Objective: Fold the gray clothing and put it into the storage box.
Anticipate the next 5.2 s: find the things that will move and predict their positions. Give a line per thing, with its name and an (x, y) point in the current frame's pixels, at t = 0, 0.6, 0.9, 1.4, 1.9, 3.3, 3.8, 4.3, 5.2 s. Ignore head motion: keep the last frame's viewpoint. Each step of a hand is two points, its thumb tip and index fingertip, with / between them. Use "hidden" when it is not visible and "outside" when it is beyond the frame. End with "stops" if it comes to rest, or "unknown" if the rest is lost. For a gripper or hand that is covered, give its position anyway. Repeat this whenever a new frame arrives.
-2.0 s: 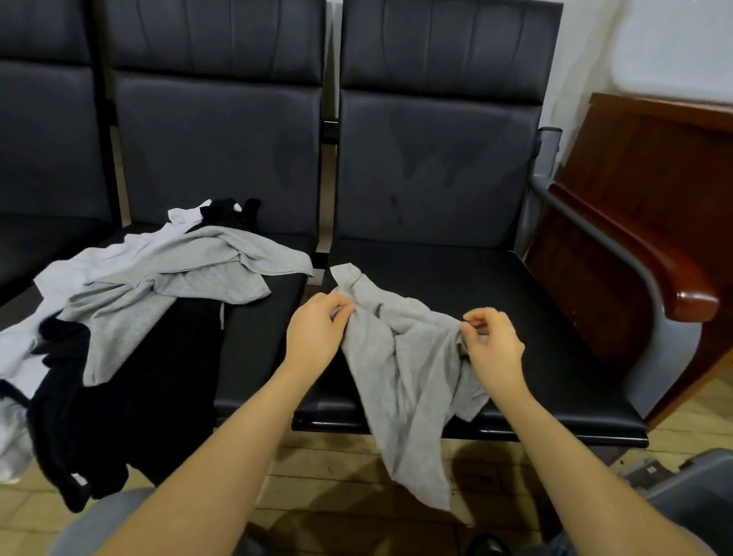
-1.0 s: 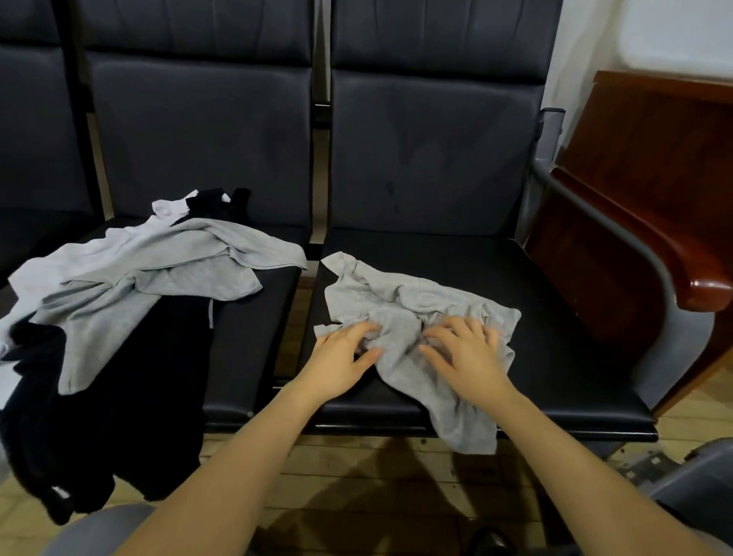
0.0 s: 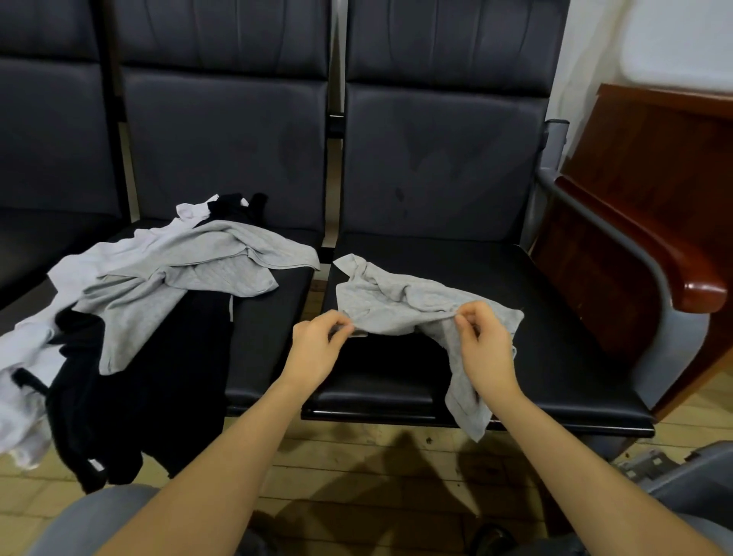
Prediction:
gray tank top: (426, 312) (452, 270) (465, 252) (500, 302) (455, 291) (451, 313) (467, 325) (447, 336) (496, 292)
left hand: (350, 327)/(352, 329) (371, 149)/(376, 160) (424, 33)/(411, 41) (557, 171)/(536, 133) (493, 123)/(486, 131) (481, 119)/(499, 59) (461, 152)/(477, 139) (449, 158)/(465, 149) outside
right hand: (459, 316)/(454, 325) (550, 184)/(540, 193) (604, 96)/(593, 99) (573, 123)/(562, 112) (536, 229)/(534, 217) (463, 159)/(462, 164) (503, 197)/(500, 204) (535, 217)/(502, 215) outside

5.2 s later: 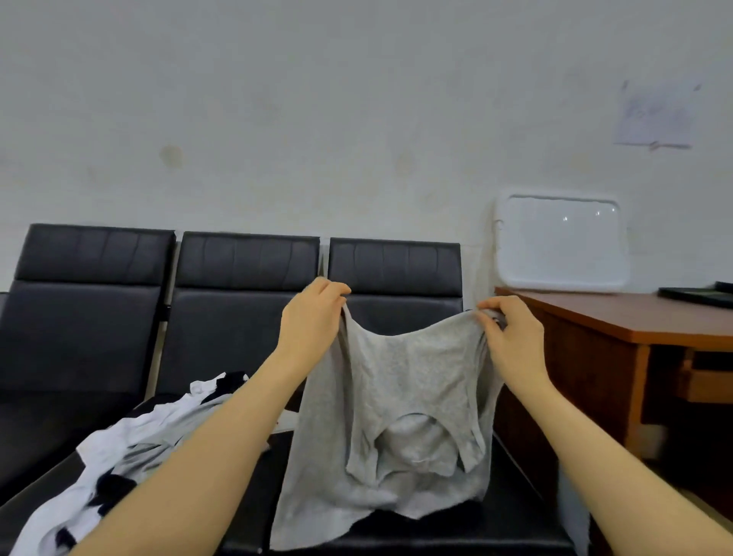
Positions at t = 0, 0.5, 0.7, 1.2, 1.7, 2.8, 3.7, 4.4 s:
gray tank top: (395, 424) (427, 453) (422, 489) (414, 522) (405, 526) (407, 525) (402, 520) (394, 456)
left hand: (339, 296)/(345, 289) (331, 315)/(337, 308) (330, 363)/(339, 354) (352, 459)/(345, 456) (342, 442)/(338, 443) (420, 470)/(410, 466) (347, 438)/(348, 441) (353, 367)/(350, 369)
right hand: (480, 312)/(477, 306) (502, 326)/(495, 322) (499, 384)/(489, 381) (472, 458)/(473, 456) (456, 442)/(455, 443) (462, 474)/(466, 465) (439, 444)/(438, 446) (423, 375)/(423, 377)

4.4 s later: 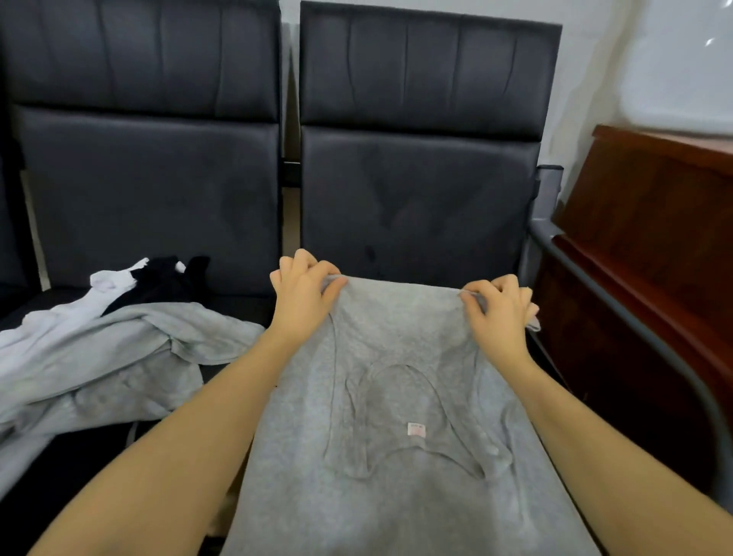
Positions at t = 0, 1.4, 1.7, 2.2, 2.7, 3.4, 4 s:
gray tank top: (407, 430) (413, 538) (404, 481) (397, 483) (398, 490) (402, 495) (440, 537)
left hand: (341, 274)/(336, 277) outside/(334, 487) (353, 501)/(332, 442) (338, 520)/(314, 452) (306, 465)/(291, 425) (273, 432)/(277, 392) (426, 436)/(441, 397)
right hand: (467, 292)/(465, 293) outside/(475, 496) (459, 503)/(459, 451) (391, 527)/(404, 456) (405, 478)/(404, 439) (398, 486)/(396, 436) (483, 491)/(478, 451)

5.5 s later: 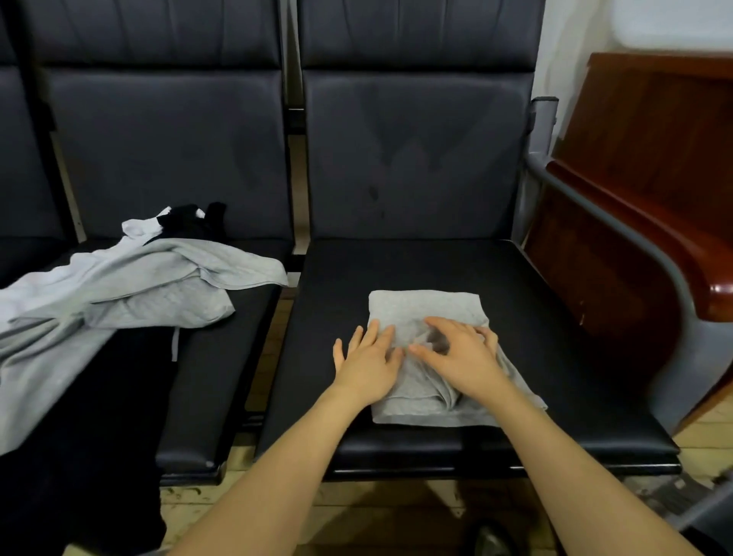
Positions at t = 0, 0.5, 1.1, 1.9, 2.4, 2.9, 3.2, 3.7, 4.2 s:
gray tank top: (435, 355) (449, 362) (441, 369) (449, 387) (446, 392) (600, 368) outside outside outside
left hand: (399, 346)/(392, 322) (446, 381)/(442, 345) (426, 405)/(430, 374) (404, 337)/(399, 309) (408, 327)/(411, 303) (500, 259)/(501, 223) (707, 307)/(710, 268) outside outside
right hand: (411, 340)/(422, 316) (500, 347)/(501, 332) (478, 401)/(473, 376) (488, 350)/(494, 320) (489, 340)/(476, 318) (634, 287)/(620, 249) outside outside outside

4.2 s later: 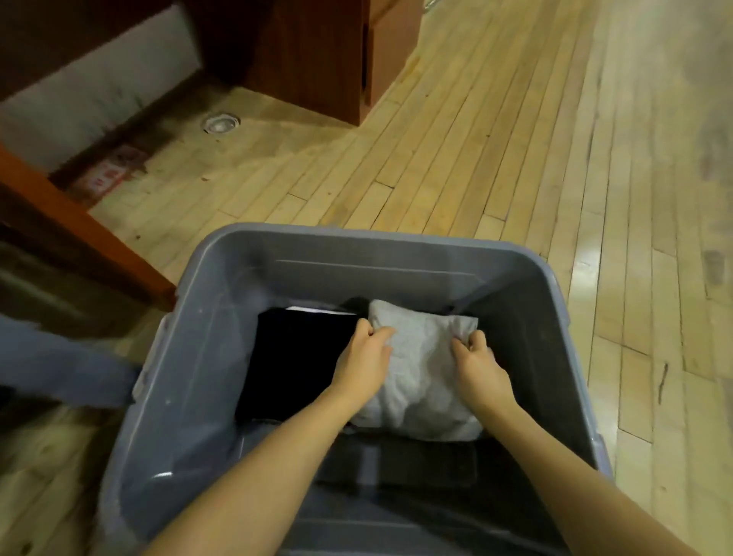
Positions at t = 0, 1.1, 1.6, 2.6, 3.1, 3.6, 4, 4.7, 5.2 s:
gray tank top: (420, 373) outside hidden hidden hidden hidden hidden hidden hidden
left hand: (390, 343)/(390, 327) outside unknown
right hand: (445, 353)/(443, 340) (6, 369)/(20, 311) unknown

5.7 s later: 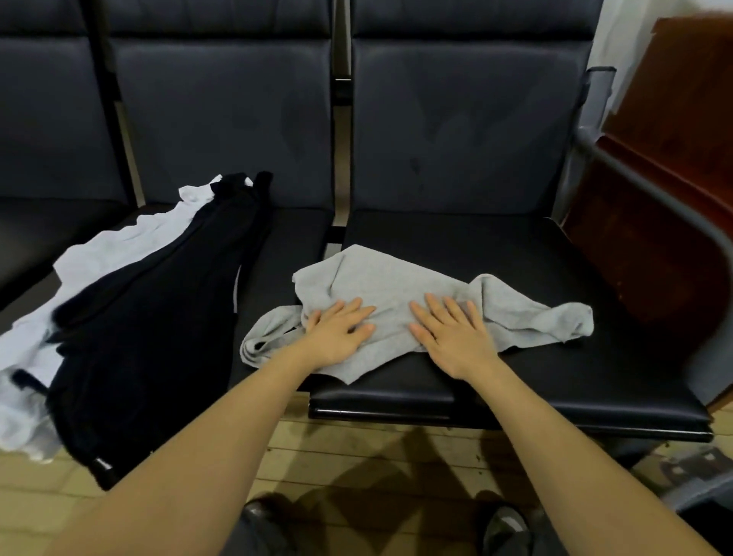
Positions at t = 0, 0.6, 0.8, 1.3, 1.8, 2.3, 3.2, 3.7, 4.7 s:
gray tank top: (389, 310) (434, 304) (431, 301) (440, 305) (459, 308) (446, 330) (460, 336) (470, 335) (487, 336)
left hand: (371, 322)/(374, 306) (413, 308)/(417, 290) (383, 311)/(384, 294) (377, 330)/(379, 319) (428, 283)/(432, 262) (410, 304)/(411, 289) (429, 283)/(434, 265) (417, 319)/(425, 307) (484, 319)/(486, 322)
right hand: (416, 325)/(414, 297) (459, 316)/(453, 297) (417, 327)/(417, 320) (431, 335)/(426, 343) (517, 296)/(506, 306) (472, 314)/(467, 306) (501, 286)/(493, 286) (485, 314)/(489, 287) (504, 349)/(507, 334)

